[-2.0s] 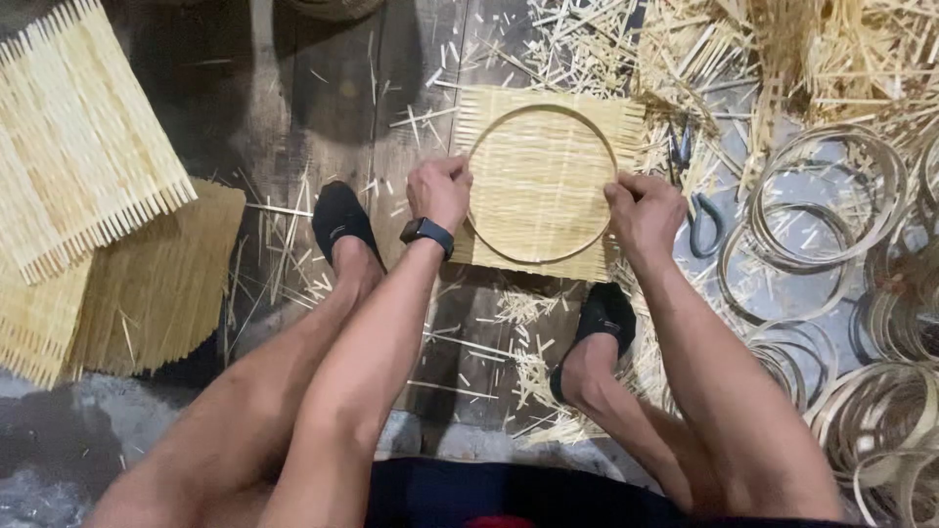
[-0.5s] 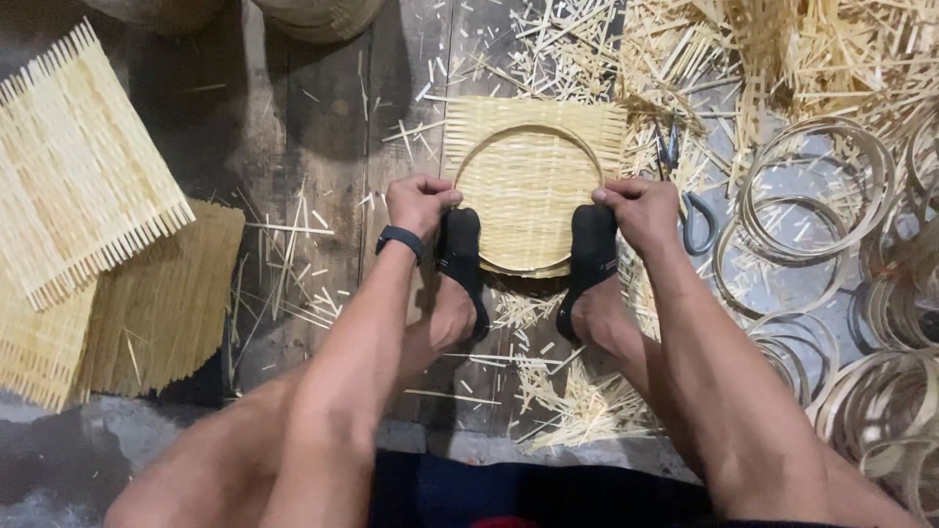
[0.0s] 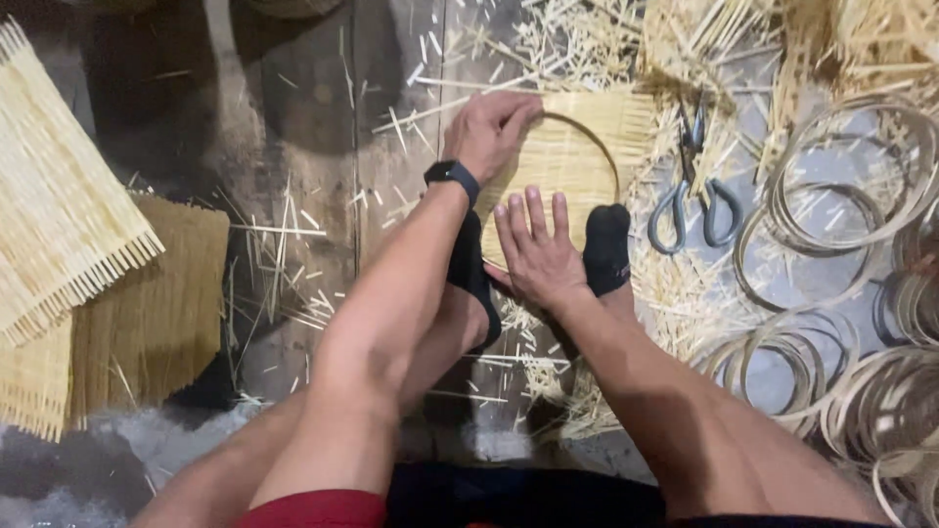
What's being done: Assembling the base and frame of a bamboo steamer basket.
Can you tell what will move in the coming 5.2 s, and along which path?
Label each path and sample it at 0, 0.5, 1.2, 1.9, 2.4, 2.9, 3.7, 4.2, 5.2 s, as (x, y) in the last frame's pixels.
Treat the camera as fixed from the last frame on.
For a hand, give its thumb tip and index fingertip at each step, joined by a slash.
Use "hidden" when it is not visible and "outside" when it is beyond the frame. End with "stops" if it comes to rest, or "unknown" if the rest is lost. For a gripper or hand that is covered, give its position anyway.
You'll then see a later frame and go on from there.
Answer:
woven bamboo mat: (558, 179) (575, 198) (528, 213) (534, 202) (528, 234) (572, 209) (566, 241) (558, 246) (561, 234)
thin bamboo ring: (546, 188) (549, 211) (522, 217) (522, 190) hidden hidden hidden hidden hidden
round wooden mold with block handle: hidden hidden hidden hidden (501, 220) (535, 216) (540, 234) (529, 234) (533, 236)
large metal scissors: (693, 179) (693, 179) (693, 179) (693, 179) (673, 231) (682, 243) (628, 220) (632, 227) (637, 221)
left hand: (531, 119)/(534, 115) (529, 112)/(532, 114) (520, 130)/(507, 145) (532, 165)/(511, 128) (462, 268)/(463, 238) (552, 251)/(507, 155) (560, 270)/(553, 182) (543, 295)/(575, 198) (520, 274)/(562, 201)
right hand: (486, 273)/(501, 213) (490, 277)/(503, 221) (555, 138)/(561, 170) (717, 130)/(689, 144) (662, 262)/(689, 250) (633, 284)/(657, 279) (623, 237)/(655, 229) (641, 240)/(657, 230) (629, 236)/(669, 225)

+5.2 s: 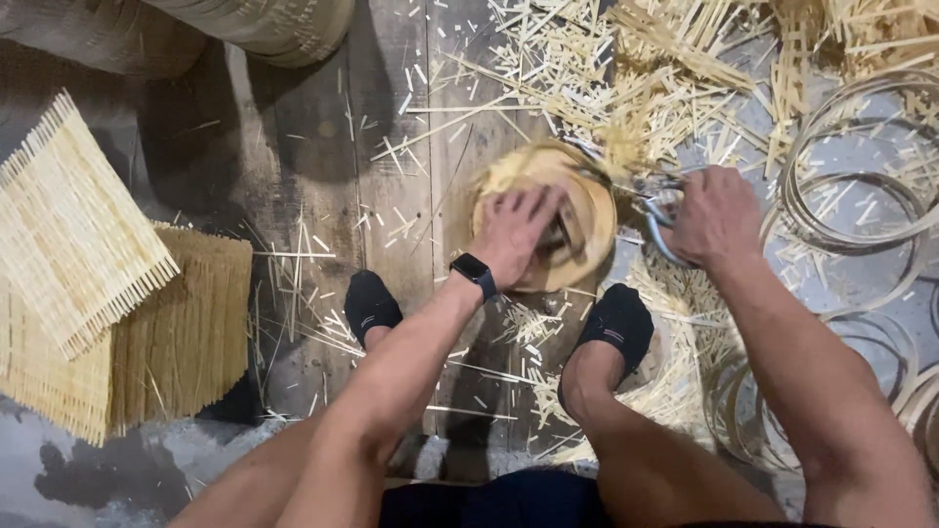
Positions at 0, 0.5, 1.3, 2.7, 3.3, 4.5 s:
round wooden mold with block handle: (544, 220) (544, 223) (539, 226) (533, 231) (538, 234) (548, 248)
large metal scissors: (640, 195) (631, 198) (635, 200) (620, 207) (716, 181) (703, 179)
left hand: (533, 258)/(562, 181) (577, 247)/(498, 179) (540, 274)/(556, 186) (567, 280)/(553, 197) (549, 202)/(528, 150) (496, 218)/(488, 216)
right hand: (651, 212)/(699, 197) (642, 219)/(693, 186) (672, 215)/(693, 225) (635, 231)/(676, 203) (682, 228)/(747, 217) (607, 251)/(612, 262)

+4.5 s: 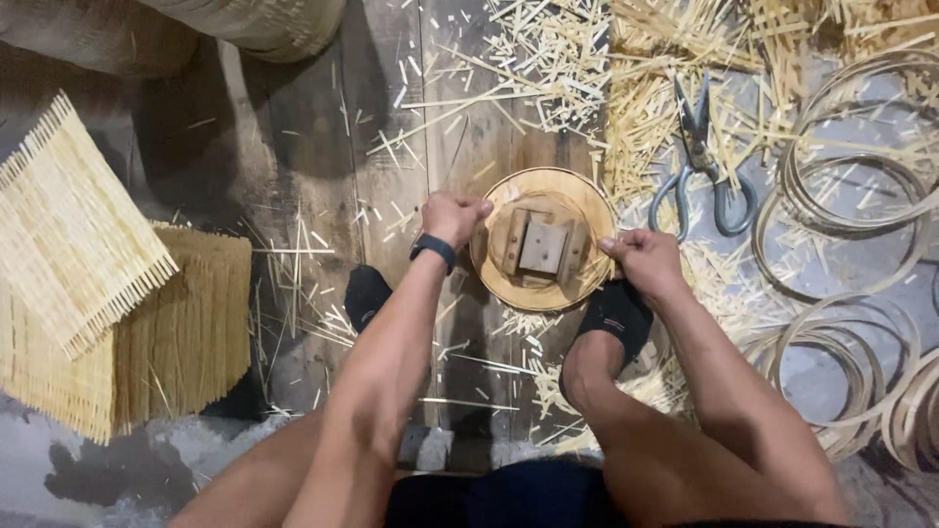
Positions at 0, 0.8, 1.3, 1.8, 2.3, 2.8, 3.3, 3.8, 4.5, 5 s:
woven bamboo mat: hidden hidden (564, 169) (524, 197) (498, 195) outside hidden hidden hidden hidden
thin bamboo ring: (543, 239) (545, 220) (565, 177) (524, 197) (498, 195) outside hidden hidden hidden hidden
round wooden mold with block handle: (543, 239) (544, 220) (571, 193) (599, 220) (658, 222) (605, 212) (598, 214) (565, 207) (543, 197) hidden
woven bamboo mat: (68, 224) (68, 224) (68, 224) (68, 224) (68, 224) (68, 224) (68, 224) (68, 224) (31, 229) (528, 214)
left hand: (491, 210)/(482, 208) (495, 249)/(500, 240) (515, 205)/(523, 175) (444, 169)/(459, 208) (567, 209)/(536, 173) (327, 11)/outside outside (489, 161)/(485, 157) (99, 186)/(99, 194) (497, 286)/(537, 251)
right hand: (602, 241)/(608, 252) (612, 238)/(608, 248) (575, 213)/(570, 203) (640, 228)/(633, 203) (707, 230)/(677, 203) (631, 240)/(625, 202) (631, 244)/(630, 206) (627, 224)/(584, 195) (613, 218)/(607, 216) (671, 194)/(645, 193)

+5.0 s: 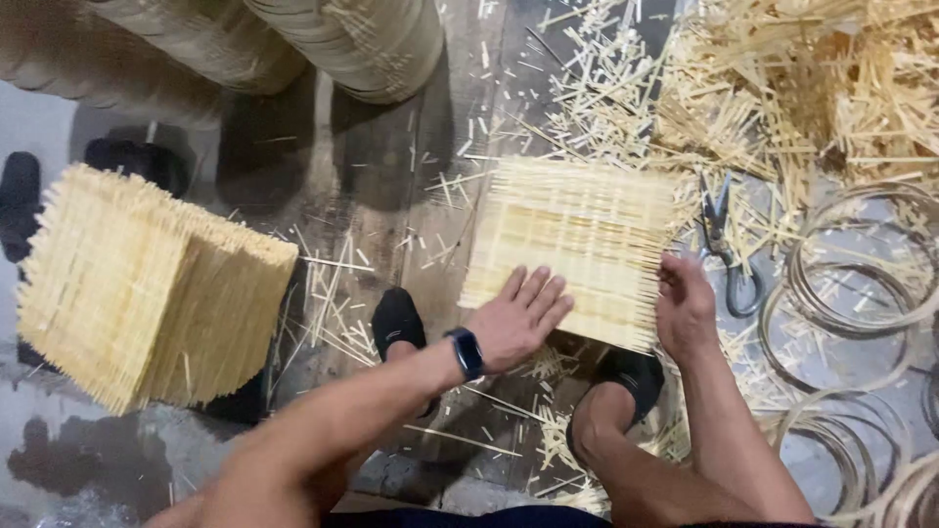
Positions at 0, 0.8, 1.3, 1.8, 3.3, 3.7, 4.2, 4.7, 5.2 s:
woven bamboo mat: (569, 252) (576, 247) (569, 245) (566, 244) (584, 236) stops
thin bamboo ring: hidden hidden hidden (883, 242) (619, 286) (614, 268) (590, 239) (583, 233) (578, 239)
bunch of bamboo rings: (869, 260) (869, 260) (869, 260) (897, 237) (863, 240) stops
left hand: (525, 315)/(568, 288) (508, 239)/(486, 222) (504, 239)/(482, 218) (501, 236)/(478, 217) (589, 198)/(581, 254) (543, 174)/(552, 200) (508, 166)/(513, 189) (510, 212)/(506, 206) (506, 224)/(503, 209)
right hand: (683, 259)/(659, 256) (638, 270)/(644, 263) (814, 329)/(849, 296) (844, 291)/(856, 268) (641, 216)/(662, 194) (730, 215)/(690, 234) (693, 240)/(684, 240) (658, 241)/(668, 226) (652, 247)/(662, 240)

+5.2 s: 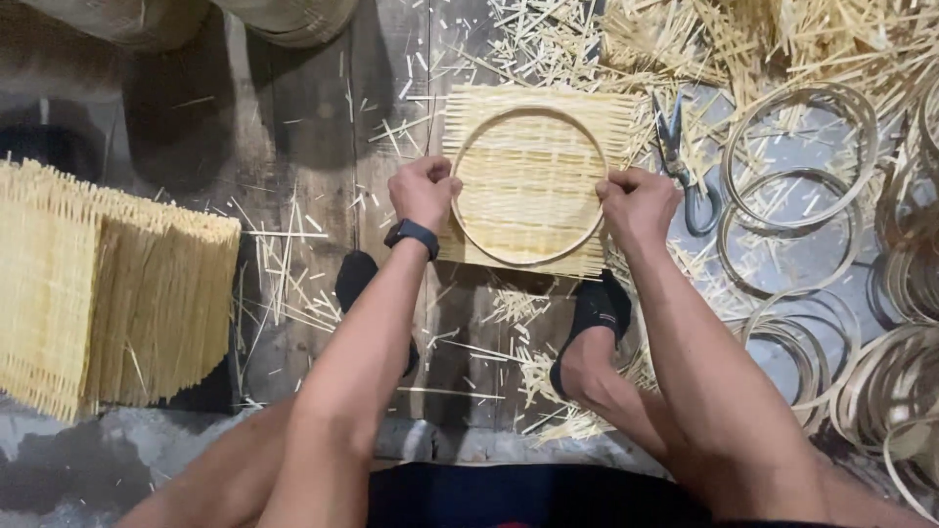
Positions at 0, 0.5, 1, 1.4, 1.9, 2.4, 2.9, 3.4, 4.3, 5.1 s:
large metal scissors: (675, 167) (675, 167) (675, 167) (675, 167) (675, 167) (675, 167) (675, 167) (675, 167) (685, 179) (661, 207)
woven bamboo mat: (534, 180) (534, 180) (534, 180) (534, 180) (534, 180) (562, 166) (539, 185) (527, 194) stops
thin bamboo ring: (530, 186) (532, 191) (534, 194) (534, 192) (530, 204) (549, 172) (536, 175) (528, 189) hidden hidden
left hand: (453, 180)/(449, 165) (456, 184)/(438, 167) (461, 188)/(456, 186) (457, 184)/(449, 179) (456, 182)/(449, 174) (533, 99)/(533, 95) (533, 91)/(532, 98) (527, 104)/(502, 125) (490, 246)/(503, 222) (545, 231)/(548, 175)
right hand: (604, 185)/(613, 176) (606, 194)/(622, 185) (605, 193)/(617, 192) (607, 190)/(616, 183) (601, 196)/(610, 190) (493, 244)/(498, 190) (567, 95)/(563, 94) (580, 111)/(583, 151) (670, 236)/(691, 227) (649, 253)/(650, 244)

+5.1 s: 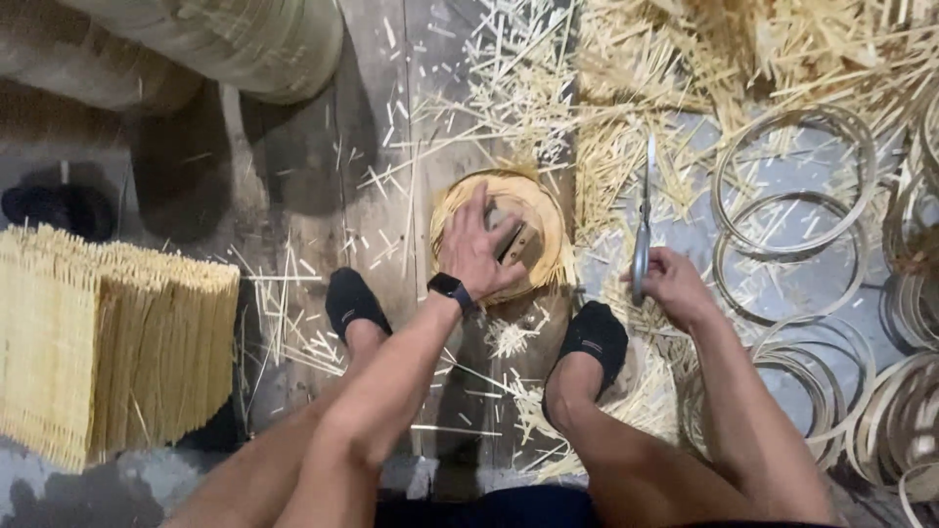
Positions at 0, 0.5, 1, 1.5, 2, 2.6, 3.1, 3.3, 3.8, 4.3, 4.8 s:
round wooden mold with block handle: (502, 235) (498, 234) (493, 239) (505, 242) (514, 245) (520, 239) (521, 239) (522, 239) (522, 242) (521, 246) (513, 244)
large metal scissors: (643, 235) (605, 242) (615, 258) (611, 243) (612, 224) (617, 229) (612, 246) (622, 235) (603, 230) (605, 226) (613, 227)
woven bamboo mat: (502, 232) (503, 237) (498, 242) (508, 246) (516, 248) (518, 237) (519, 237) (520, 237) (519, 240) (518, 245) (510, 243)
left hand: (519, 266)/(519, 212) (523, 265)/(498, 191) (522, 275)/(501, 193) (531, 271)/(501, 201) (535, 291)/(534, 210) (532, 264)/(516, 188) (540, 265)/(520, 190) (548, 261)/(523, 189) (541, 267)/(536, 195) (533, 278)/(556, 216) (510, 303)/(555, 222)
right hand: (633, 281)/(635, 272) (577, 278)/(585, 293) (584, 281)/(599, 297) (604, 261)/(646, 255) (615, 248)/(648, 233) (632, 246)/(653, 240) (614, 262)/(642, 259) (623, 254)/(659, 246) (615, 251)/(651, 253) (620, 251)/(655, 238) (630, 241)/(655, 243)

